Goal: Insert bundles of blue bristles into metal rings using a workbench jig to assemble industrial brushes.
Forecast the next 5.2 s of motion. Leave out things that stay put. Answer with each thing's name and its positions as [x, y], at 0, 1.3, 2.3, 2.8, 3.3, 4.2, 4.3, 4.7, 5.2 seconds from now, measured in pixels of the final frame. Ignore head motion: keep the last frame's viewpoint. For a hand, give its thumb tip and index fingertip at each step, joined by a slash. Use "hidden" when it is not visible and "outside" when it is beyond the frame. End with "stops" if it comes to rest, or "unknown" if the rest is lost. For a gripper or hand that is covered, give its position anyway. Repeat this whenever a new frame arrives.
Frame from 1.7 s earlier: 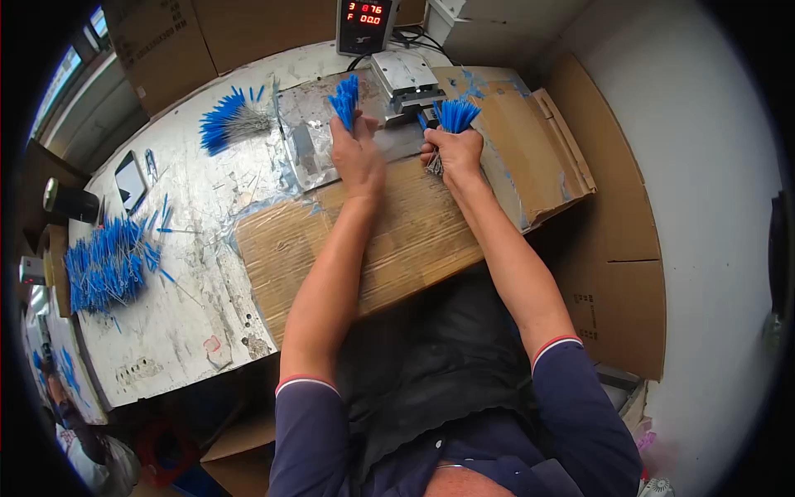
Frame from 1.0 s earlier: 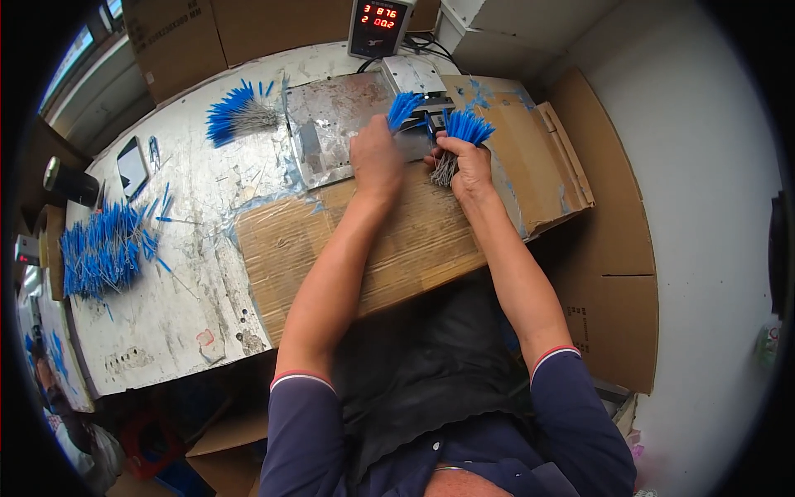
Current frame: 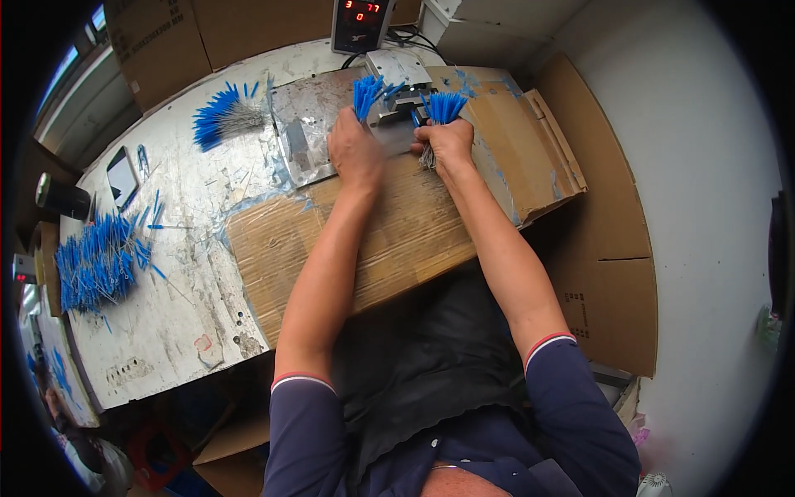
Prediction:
bundle of blue-tipped wire brushes: [364, 106] [376, 102] [348, 101] [346, 102] [363, 105] [396, 114] [400, 117] [376, 104] [377, 102]
bundle of blue-tipped wire brushes: [440, 123] [435, 139] [451, 139] [442, 132] [439, 126] [444, 139] [445, 138] [439, 137] [433, 126]
left hand: [361, 117]/[358, 115] [376, 120]/[369, 116] [362, 109]/[355, 107] [363, 110]/[362, 113] [366, 113]/[359, 113] [382, 132]/[383, 123] [384, 131]/[384, 123] [378, 122]/[371, 114] [376, 116]/[370, 112]

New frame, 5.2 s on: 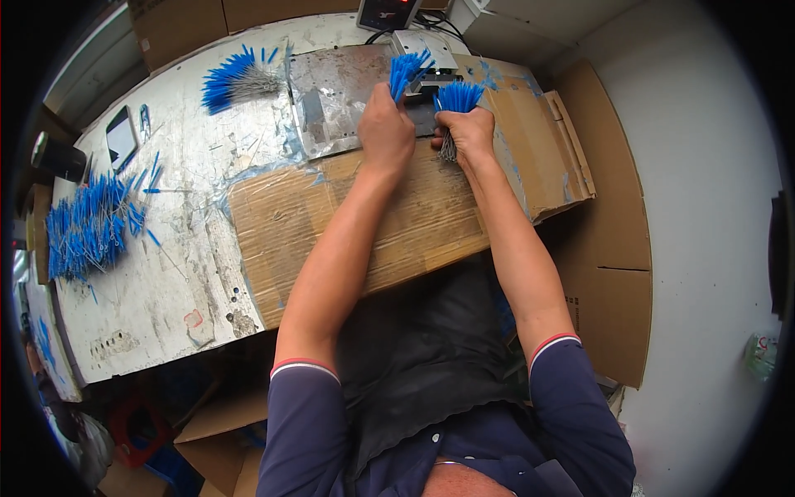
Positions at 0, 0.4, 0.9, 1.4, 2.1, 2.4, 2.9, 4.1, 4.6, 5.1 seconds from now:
bundle of blue-tipped wire brushes: [401, 81] [413, 87] [421, 91] [402, 84] [416, 90] [418, 91] [396, 83] [424, 97] [404, 85] [414, 90]
bundle of blue-tipped wire brushes: [455, 113] [460, 117] [463, 123] [464, 118] [468, 122] [460, 123] [466, 120] [466, 124] [459, 110] [469, 120]
left hand: [399, 96]/[393, 90] [401, 101]/[396, 94] [404, 109]/[405, 102] [392, 103]/[391, 98] [403, 106]/[400, 97] [401, 109]/[401, 100] [386, 102]/[384, 98] [402, 112]/[404, 105] [394, 99]/[390, 94] [402, 106]/[399, 99]

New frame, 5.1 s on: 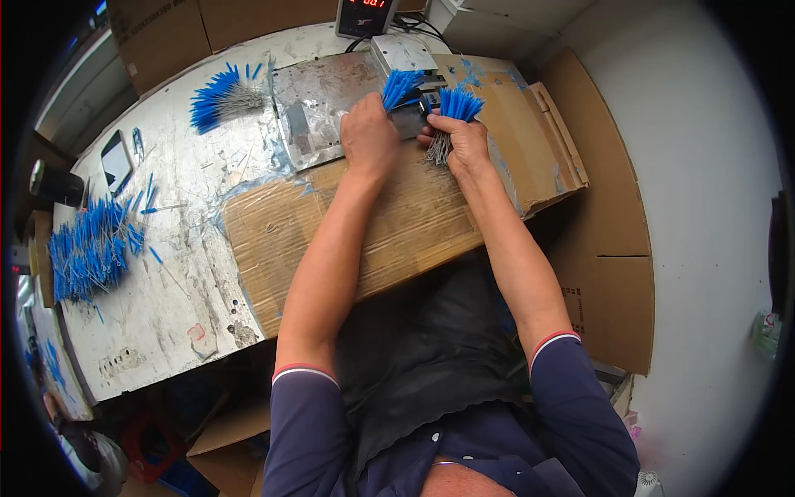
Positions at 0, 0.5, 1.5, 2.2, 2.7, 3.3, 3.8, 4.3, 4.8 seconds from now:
bundle of blue-tipped wire brushes: [395, 94] [400, 98] [395, 92] [374, 84] [384, 87] [398, 95] [392, 91] [384, 88] [396, 93]
left hand: [385, 111]/[381, 104] [382, 116]/[383, 108] [385, 109]/[379, 105] [372, 105]/[366, 98] [375, 105]/[371, 100] [385, 114]/[383, 106] [381, 112]/[378, 105] [378, 101]/[371, 98] [385, 109]/[381, 105]
right hand: [431, 115]/[436, 112] [428, 124]/[430, 125] [428, 122]/[432, 119] [420, 124]/[426, 126] [420, 112]/[423, 117] [426, 118]/[430, 118] [427, 123]/[430, 126] [424, 118]/[426, 122] [428, 122]/[433, 120]

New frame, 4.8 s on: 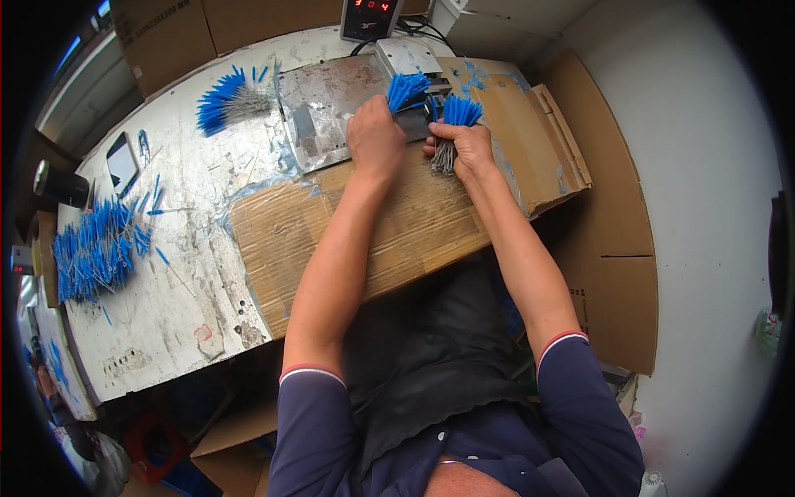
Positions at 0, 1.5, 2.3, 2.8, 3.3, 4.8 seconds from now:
bundle of blue-tipped wire brushes: [401, 96] [401, 95] [384, 89] [398, 95] stops
right hand: [433, 124]/[437, 122] [433, 125]/[439, 126] [426, 118]/[430, 121] [433, 118]/[435, 118] [433, 120]/[437, 120] [421, 108]/[427, 103]

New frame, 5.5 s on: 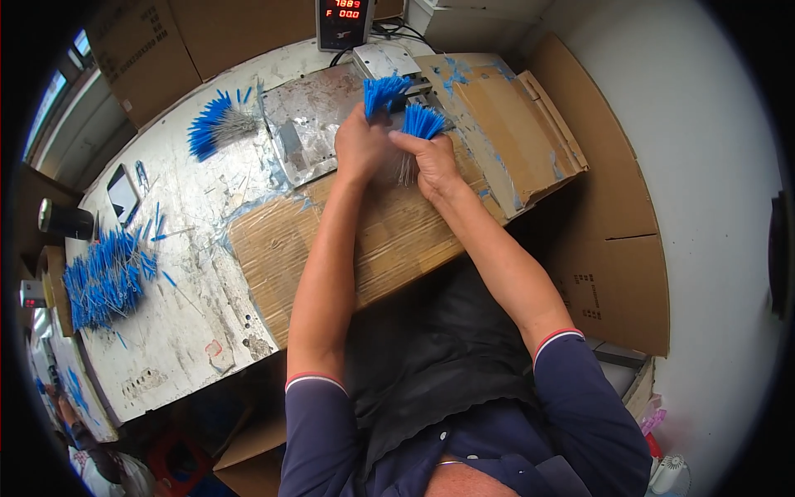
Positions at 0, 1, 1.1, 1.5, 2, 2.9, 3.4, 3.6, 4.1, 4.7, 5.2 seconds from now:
bundle of blue-tipped wire brushes: [379, 101] [327, 105] [330, 104] [327, 110] [329, 109] [369, 108] [378, 108] [351, 103] [363, 105] [380, 106] [363, 102]
bundle of blue-tipped wire brushes: [417, 135] [426, 141] [431, 138] [433, 130] [427, 115] [440, 125] [438, 126] [435, 121] [436, 120] [440, 129] [432, 126]
left hand: [382, 118]/[379, 110] [349, 106]/[351, 105] [350, 106]/[353, 107] [349, 113]/[350, 116] [351, 113]/[355, 121] [374, 120]/[363, 121] [368, 123]/[364, 124] [356, 120]/[351, 122] [366, 116]/[354, 119] [372, 125]/[367, 121] [361, 122]/[357, 120]
right hand: [393, 134]/[398, 123] [405, 138]/[409, 138] [410, 133]/[415, 134] [412, 127]/[415, 125] [407, 116]/[415, 119] [418, 123]/[424, 121] [417, 126]/[424, 126] [413, 124]/[420, 123] [417, 117]/[418, 119] [420, 126]/[423, 128] [412, 132]/[416, 135]

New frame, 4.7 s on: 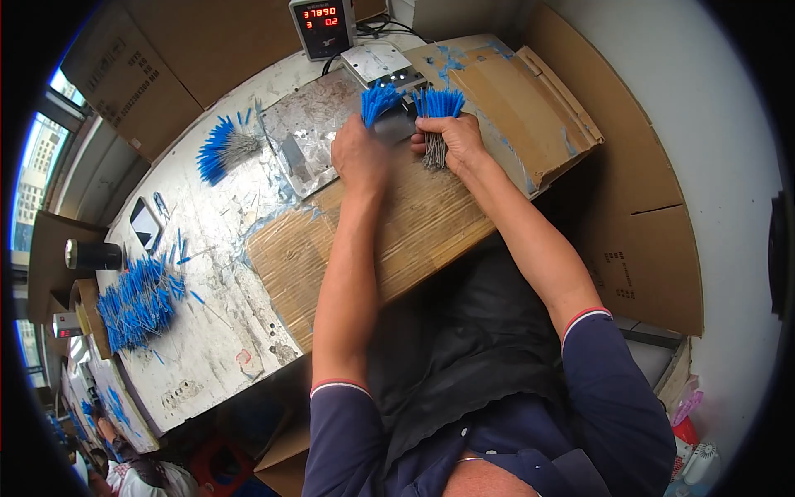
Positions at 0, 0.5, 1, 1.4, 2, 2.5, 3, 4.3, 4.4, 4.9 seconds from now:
bundle of blue-tipped wire brushes: [375, 107] [357, 106] [356, 106] [365, 107] [378, 107] [352, 106] [368, 105] [363, 103] [368, 103] [378, 106]
bundle of blue-tipped wire brushes: [439, 121] [431, 119] [423, 111] [427, 114] [435, 120] [425, 112] [433, 114] [432, 110] [433, 113] [437, 118]
left hand: [371, 126]/[365, 124] [359, 125]/[354, 124] [358, 120]/[351, 122] [365, 121]/[356, 124] [370, 129]/[366, 123] [355, 117]/[349, 122] [366, 121]/[359, 125] [364, 118]/[355, 122] [366, 121]/[358, 123] [370, 126]/[364, 124]

